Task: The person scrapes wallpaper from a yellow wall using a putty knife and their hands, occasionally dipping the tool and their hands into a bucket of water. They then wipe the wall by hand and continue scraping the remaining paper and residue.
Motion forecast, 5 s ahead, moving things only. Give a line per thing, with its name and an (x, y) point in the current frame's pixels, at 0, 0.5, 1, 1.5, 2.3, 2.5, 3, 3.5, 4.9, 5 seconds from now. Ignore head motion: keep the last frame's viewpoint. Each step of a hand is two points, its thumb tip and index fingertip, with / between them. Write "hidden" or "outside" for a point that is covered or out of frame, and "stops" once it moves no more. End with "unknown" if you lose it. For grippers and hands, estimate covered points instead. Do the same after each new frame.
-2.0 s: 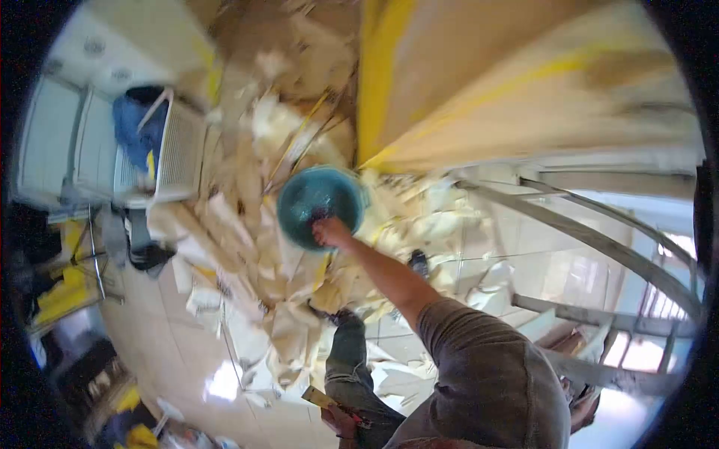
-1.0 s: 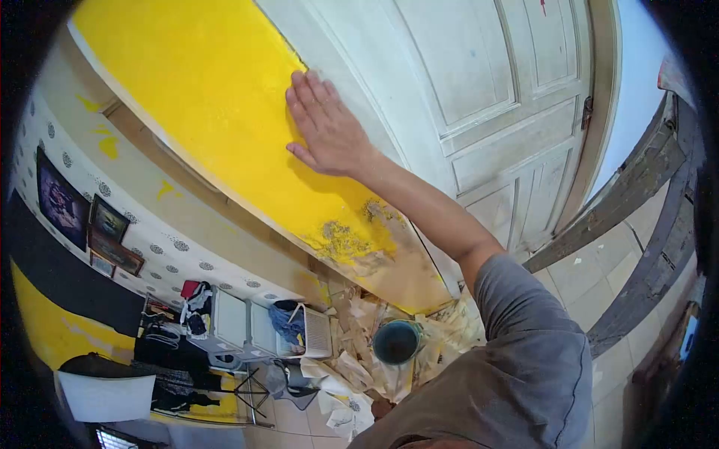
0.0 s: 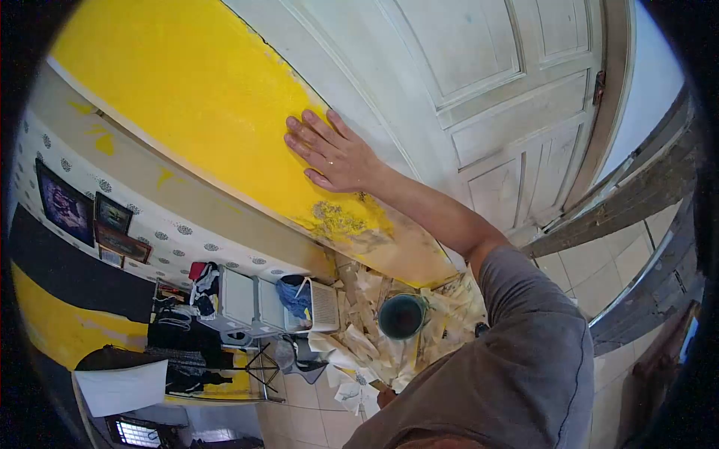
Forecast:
putty knife with black handle: hidden hidden hidden (376, 391) (390, 397) (388, 400) (382, 399) (374, 411) (353, 182) (359, 194)
left hand: (387, 386)/(392, 390) (386, 385)/(388, 389) (385, 397)/(387, 402) (386, 392)/(387, 395) (397, 395)/(400, 400) (392, 398)/(399, 402) (385, 397)/(390, 399) (377, 409)/(383, 411) (421, 250)/(430, 247) (422, 248)/(430, 244)
right hand: (310, 172)/(288, 137) (280, 166)/(246, 131) (343, 208)/(320, 177) (358, 183)/(357, 144) (381, 191)/(377, 159) (371, 198)/(374, 156) (345, 188)/(332, 159) (392, 200)/(406, 166) (358, 171)/(359, 163) (364, 180)/(364, 173)

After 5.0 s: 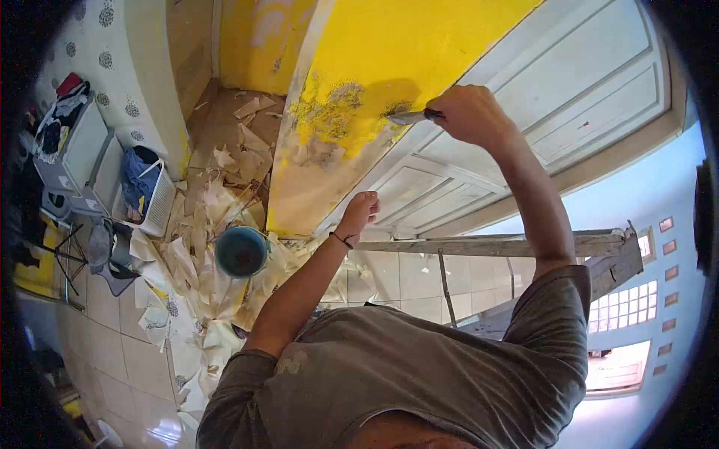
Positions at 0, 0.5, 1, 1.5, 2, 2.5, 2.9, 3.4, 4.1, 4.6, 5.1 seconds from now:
putty knife with black handle: (417, 116) (435, 109) (423, 121) (416, 130) (419, 134) (422, 141) (406, 150) (417, 147) (415, 139) (390, 156) (379, 157)
small beige wallpaper scrap: hidden hidden (382, 140) (380, 140) (379, 143) (380, 144) (375, 152) (369, 162) (361, 168) (356, 166) (316, 177)
left hand: (376, 194)/(379, 195) (383, 181)/(385, 182) (381, 176)/(383, 176) (384, 152)/(381, 156) (381, 151)/(380, 153) (384, 150)/(381, 149) (378, 156)/(377, 157) (360, 139)/(363, 156) (350, 144)/(353, 163) (346, 146)/(350, 156) (306, 177)/(307, 177)
right hand: (443, 113)/(442, 108) (459, 106)/(461, 105) (450, 118)/(450, 116) (440, 130)/(443, 129) (441, 138)/(442, 140) (438, 147)/(439, 146) (430, 155)/(429, 155) (433, 154)/(433, 155) (432, 147)/(433, 149) (408, 160)/(410, 160) (387, 166)/(390, 164)

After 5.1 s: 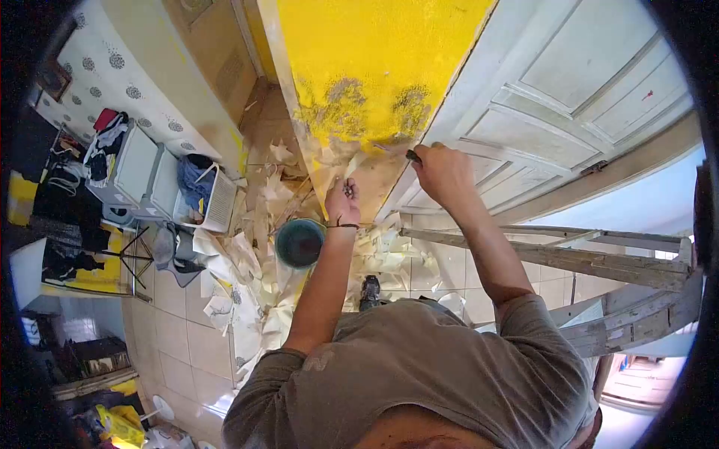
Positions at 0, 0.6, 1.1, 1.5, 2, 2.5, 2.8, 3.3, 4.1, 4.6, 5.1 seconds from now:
putty knife with black handle: (403, 153) (400, 161) (387, 160) (375, 164) (372, 158) (364, 153) (358, 145) (349, 153) (343, 116) (320, 57) (337, 60)
long cream wallpaper strip: hidden hidden hidden hidden hidden hidden hidden hidden hidden (268, 47) (274, 34)
left hand: (339, 176)/(341, 175) (346, 172)/(345, 172) (359, 180)/(355, 182) (335, 160)/(323, 159) (347, 191)/(345, 196) (372, 219)/(362, 214) (350, 172)/(336, 171) (337, 156)/(329, 156) (354, 195)/(346, 195) (326, 141)/(304, 138) (298, 101)/(291, 102)
right hand: (412, 162)/(417, 159) (410, 170)/(415, 165) (398, 169)/(405, 165) (389, 173)/(395, 168) (387, 169)/(395, 164) (380, 164)/(390, 158) (374, 151)/(386, 149) (362, 154)/(371, 149) (357, 123)/(372, 118) (338, 67)/(358, 62) (358, 77)/(373, 71)

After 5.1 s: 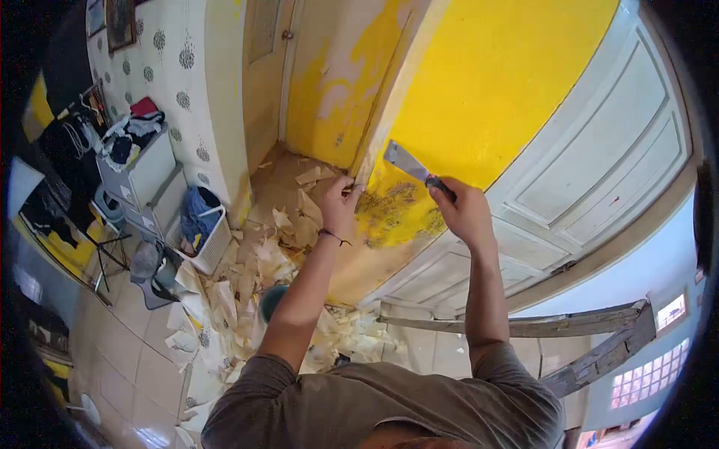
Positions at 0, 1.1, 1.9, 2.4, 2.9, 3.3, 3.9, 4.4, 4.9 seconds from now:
putty knife with black handle: (418, 171) (431, 172) (392, 216) (377, 195) (407, 205) (405, 209) (435, 263) (414, 262) (404, 257)
long cream wallpaper strip: (380, 132) (384, 125) outside outside outside outside outside hidden hidden
left hand: (362, 186)/(354, 184) (362, 131)/(358, 131) outside unknown
right hand: (432, 188)/(437, 185) (442, 198)/(442, 194) (401, 236)/(403, 228) (388, 221)/(388, 215) (414, 232)/(408, 227) (413, 238)/(405, 234) (437, 285)/(432, 280) (419, 286)/(414, 282) (410, 282)/(406, 277)

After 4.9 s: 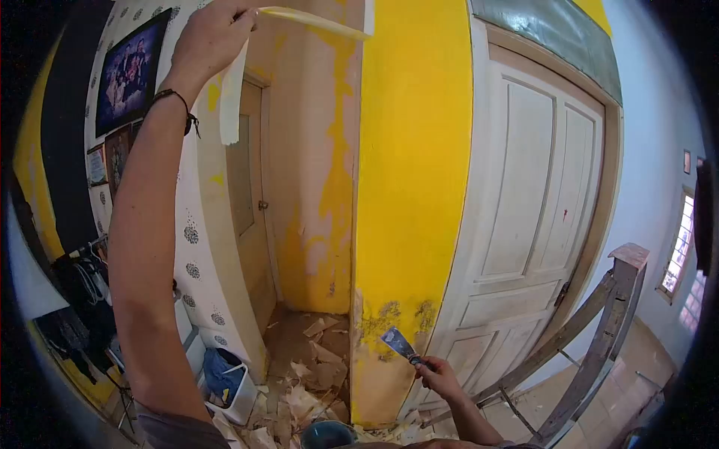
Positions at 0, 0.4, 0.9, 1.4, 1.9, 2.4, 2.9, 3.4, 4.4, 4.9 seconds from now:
putty knife with black handle: (406, 350) (399, 349) (426, 368) (420, 371) (426, 377) (445, 386) (441, 387) (452, 388) (439, 289) (406, 245)
long cream wallpaper strip: (249, 34) (290, 86) hidden hidden hidden hidden hidden hidden hidden hidden
curled cream wallpaper strip: (370, 13) (370, 13) (367, 108) (323, 8) hidden hidden hidden hidden hidden hidden
short cream wallpaper strip: hidden hidden (379, 13) (379, 13) (379, 13) (370, 32) (365, 68) (371, 19) hidden hidden
left hand: (247, 13)/(242, 19) outside (378, 113)/(354, 108) outside (370, 91)/(342, 106) (346, 13)/(353, 22) (378, 56)/(354, 63) (356, 17)/(347, 21) (385, 44)/(377, 20) (380, 8)/outside
right hand: (417, 365)/(413, 364) (411, 364)/(408, 364) (435, 382)/(431, 382) (429, 385)/(426, 387) (434, 393)/(431, 393) (451, 396)/(447, 396) (449, 397)/(446, 400) (458, 400)/(454, 401) (447, 310)/(450, 302) (418, 257)/(422, 246)

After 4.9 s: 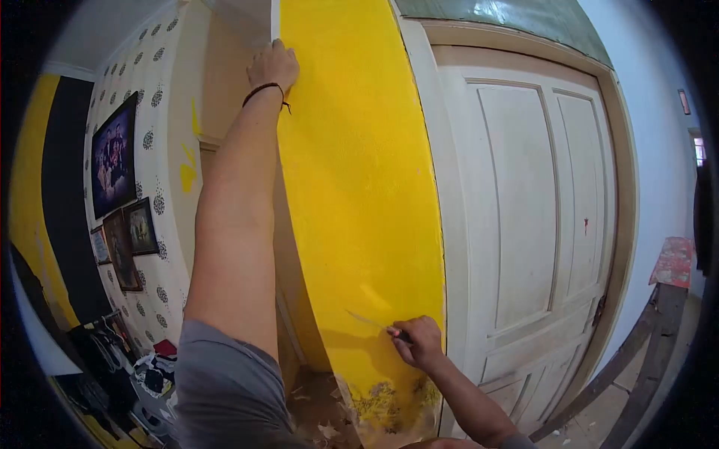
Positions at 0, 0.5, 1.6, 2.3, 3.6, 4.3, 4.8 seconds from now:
putty knife with black handle: (376, 326) (374, 335) (375, 334) (395, 354) (361, 387) (348, 389) (360, 393)
left hand: (290, 50)/(276, 42) (271, 39)/(268, 44) (216, 50)/(207, 51) (345, 368)/(332, 352) (335, 383)/(335, 380) (354, 410)/(343, 402) (354, 403)/(337, 383)
right hand: (394, 337)/(396, 325) (391, 341)/(396, 326) (392, 339)/(397, 327) (417, 357)/(411, 346) (376, 389)/(382, 382) (360, 387)/(369, 383) (366, 394)/(375, 390)

